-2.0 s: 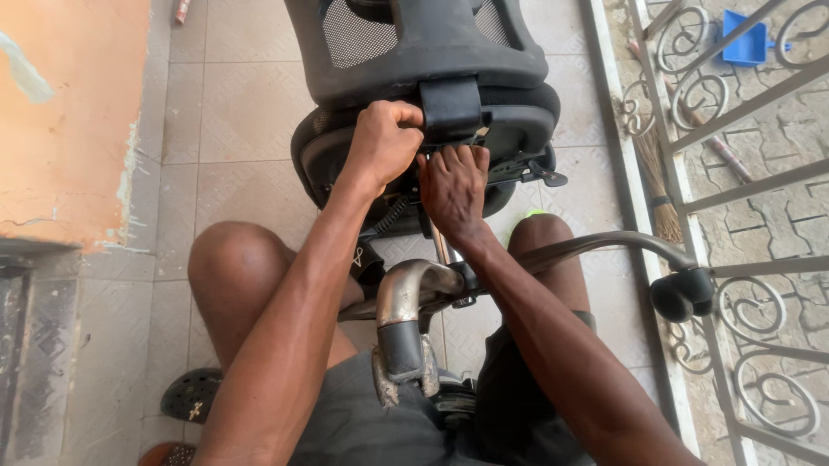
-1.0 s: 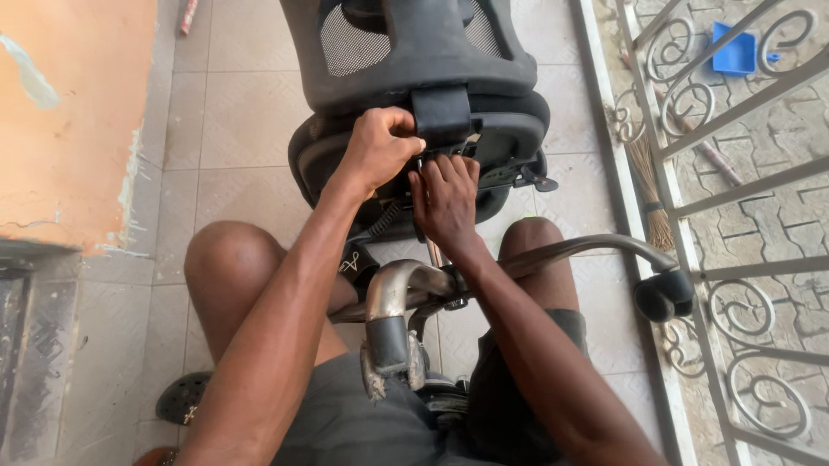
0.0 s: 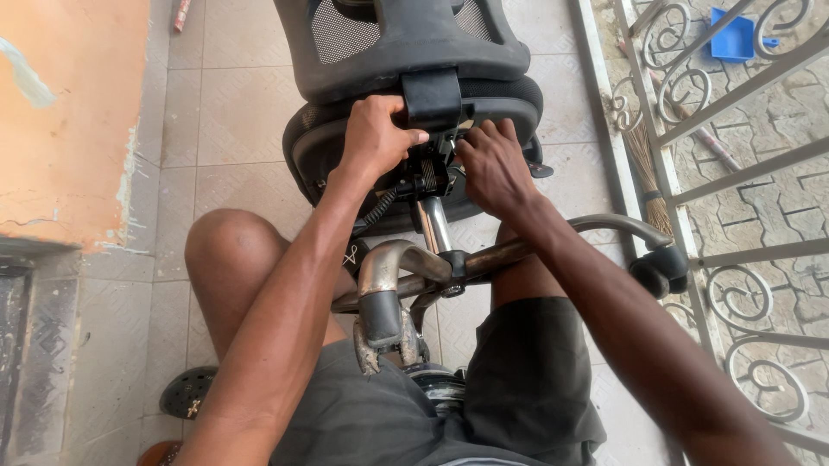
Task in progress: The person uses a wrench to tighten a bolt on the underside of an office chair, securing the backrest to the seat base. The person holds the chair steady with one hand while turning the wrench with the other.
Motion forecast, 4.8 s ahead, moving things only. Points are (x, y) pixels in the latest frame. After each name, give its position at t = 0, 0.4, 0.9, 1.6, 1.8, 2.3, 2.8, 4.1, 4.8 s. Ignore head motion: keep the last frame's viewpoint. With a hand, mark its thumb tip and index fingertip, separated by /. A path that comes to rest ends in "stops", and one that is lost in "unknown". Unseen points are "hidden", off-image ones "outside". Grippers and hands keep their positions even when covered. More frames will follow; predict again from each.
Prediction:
small silver wrench: (455, 146) (453, 140) (451, 141) (448, 144) (449, 144) (454, 143) (433, 159) (432, 157) hidden
left hand: (426, 135)/(416, 120) (426, 135)/(415, 119) (428, 137)/(418, 121) (423, 131)/(418, 120) (422, 134)/(418, 123) (424, 138)/(416, 124) (417, 142)/(406, 116) (426, 151)/(407, 130) (420, 148)/(407, 134)
right hand: (473, 152)/(467, 160) (475, 154)/(480, 157) (460, 160)/(466, 155) (453, 148)/(464, 162) (454, 149)/(464, 163) (456, 152)/(465, 159) (439, 168)/(444, 168) (437, 164)/(445, 167) (446, 160)/(455, 153)

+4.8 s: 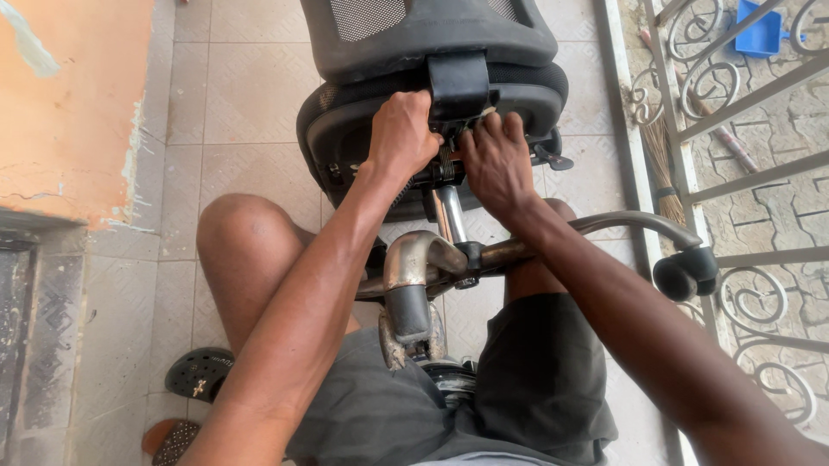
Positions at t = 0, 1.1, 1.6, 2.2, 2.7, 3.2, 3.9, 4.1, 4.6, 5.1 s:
right hand: (465, 149)/(475, 141) (454, 152)/(459, 151) (457, 153)/(472, 151) (455, 148)/(466, 150) (451, 147)/(460, 146) (460, 160)/(475, 167) (451, 139)/(459, 148) (447, 141)/(460, 152) (450, 142)/(460, 146) (448, 147)/(457, 153)

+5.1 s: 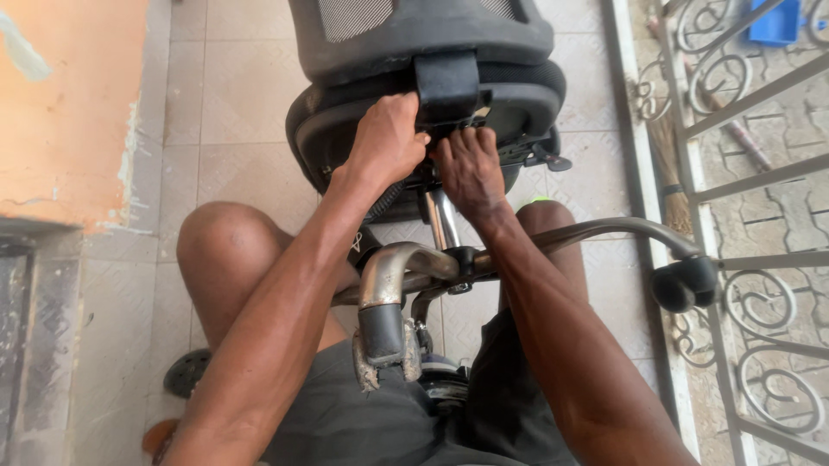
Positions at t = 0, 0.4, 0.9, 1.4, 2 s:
small silver wrench: hidden hidden (463, 166) (442, 159) (477, 173)
left hand: (426, 135)/(412, 119) (436, 138)/(423, 113) (421, 128)/(405, 116) (442, 131)/(424, 107) (432, 124)/(414, 97)
right hand: (434, 150)/(444, 155) (450, 161)/(448, 155) (472, 168)/(485, 180) (443, 174)/(458, 173) (472, 198)/(486, 203)

